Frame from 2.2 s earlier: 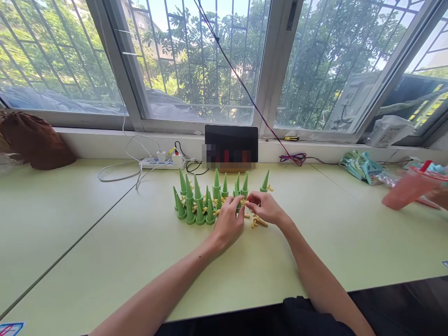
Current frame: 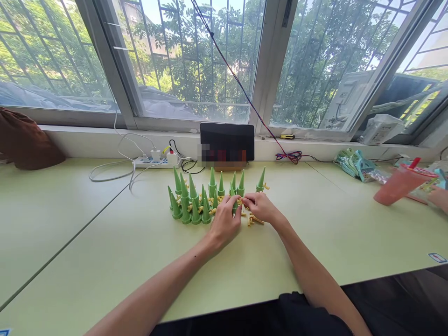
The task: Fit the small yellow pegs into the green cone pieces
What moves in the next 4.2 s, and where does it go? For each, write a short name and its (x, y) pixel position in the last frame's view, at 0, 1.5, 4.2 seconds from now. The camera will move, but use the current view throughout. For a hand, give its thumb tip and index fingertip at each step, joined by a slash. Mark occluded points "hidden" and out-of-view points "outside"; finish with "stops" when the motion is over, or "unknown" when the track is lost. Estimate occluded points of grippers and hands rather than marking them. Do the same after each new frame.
left hand: (241, 206)/(243, 198) (241, 206)/(243, 200) (221, 238)/(235, 228)

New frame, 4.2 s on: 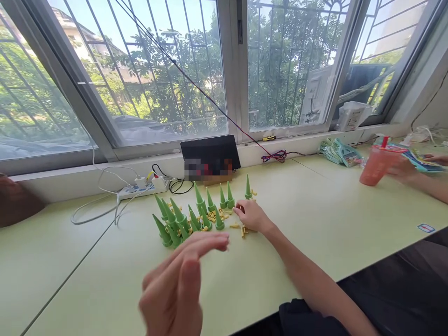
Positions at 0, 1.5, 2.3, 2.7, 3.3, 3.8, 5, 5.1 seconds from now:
small yellow peg: (234, 208) (231, 213) (229, 216) (223, 216) hidden hidden hidden hidden
left hand: (200, 268)/(216, 251) (222, 218)/(216, 208) (226, 219)/(228, 218) (225, 221)/(229, 223) (227, 222)/(231, 223) (229, 224)/(231, 223) (225, 220)/(225, 219) (225, 219)/(224, 218)
right hand: (235, 209)/(238, 215) (234, 211)/(236, 216) (232, 213)/(234, 219) (226, 217)/(227, 219) (225, 213)/(227, 217) (227, 208)/(229, 212) stops

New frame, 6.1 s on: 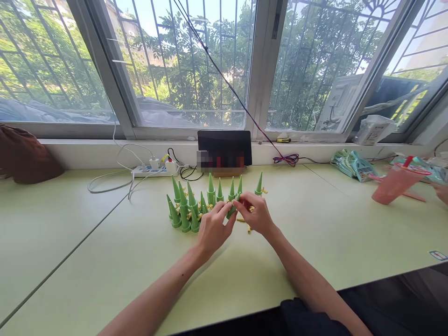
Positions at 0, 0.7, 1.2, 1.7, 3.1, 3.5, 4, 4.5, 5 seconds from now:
green plastic cone: (232, 209) (235, 206) (222, 194) (205, 191) (204, 197) stops
left hand: (235, 212)/(236, 207) (235, 212)/(234, 209) (248, 237)/(244, 247) stops
right hand: (235, 202)/(239, 207) (239, 199)/(242, 205) (227, 187)/(227, 193) (201, 182)/(208, 190) (209, 180)/(211, 185) (241, 187)/(238, 191) (209, 181)/(209, 175) (207, 179)/(211, 183) (207, 176)/(211, 181)

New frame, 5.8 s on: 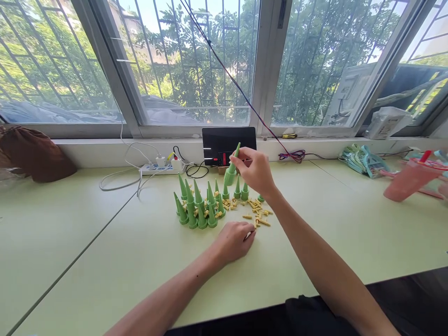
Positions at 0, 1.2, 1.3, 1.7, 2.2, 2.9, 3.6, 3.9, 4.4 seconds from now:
green plastic cone: (233, 163) (240, 203) (240, 202) (251, 188) (245, 202) (245, 207) (241, 206) (236, 202) (236, 202)
green plastic cone: (230, 176) (238, 213) (238, 212) (235, 207) (233, 206) (230, 198) stops
left hand: (253, 232)/(248, 242) (238, 217)/(237, 203) (238, 216)/(237, 203) (237, 215)/(236, 202) (235, 210)/(236, 201) (240, 211)/(243, 214) (246, 213)/(244, 215) (239, 208)/(239, 203) (239, 209)/(240, 204)
right hand: (232, 157)/(231, 161) (240, 194)/(241, 202) (240, 193)/(240, 199) (258, 183)/(255, 180) (244, 189)/(244, 196) (243, 193)/(243, 197) (245, 191)/(242, 199) (245, 205)/(244, 210) (247, 216)/(245, 216)

